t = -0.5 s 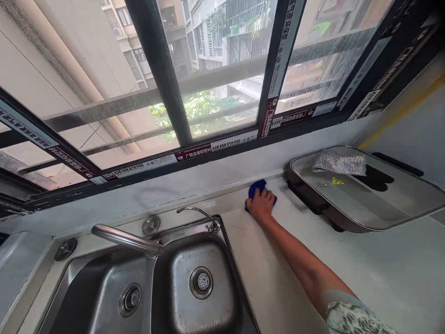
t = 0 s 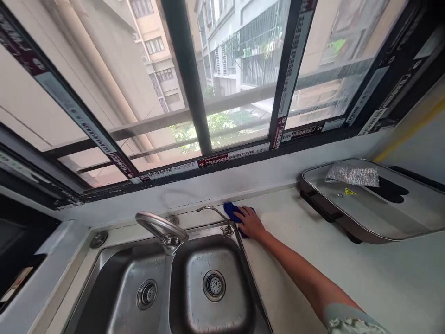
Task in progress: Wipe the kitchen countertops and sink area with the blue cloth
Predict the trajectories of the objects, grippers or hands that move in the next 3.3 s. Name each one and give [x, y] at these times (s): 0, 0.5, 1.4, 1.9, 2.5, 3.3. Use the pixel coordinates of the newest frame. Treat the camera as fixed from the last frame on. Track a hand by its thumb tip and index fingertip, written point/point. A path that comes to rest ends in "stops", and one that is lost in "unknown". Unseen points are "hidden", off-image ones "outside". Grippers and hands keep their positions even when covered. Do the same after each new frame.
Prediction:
blue cloth: [236, 216] [257, 274] outside outside outside [325, 332]
right hand: [241, 223]/[234, 213] [271, 287]/[255, 267] outside outside outside outside/[323, 317]

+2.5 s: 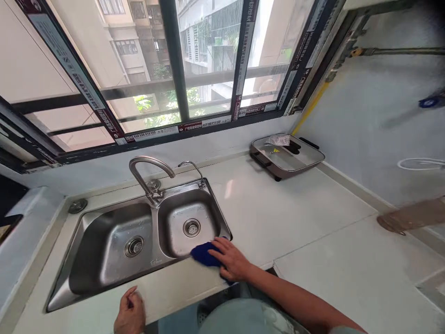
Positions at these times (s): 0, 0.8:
blue cloth: [208, 256] [259, 224]
right hand: [227, 269]/[209, 253] [258, 231]/[259, 217]

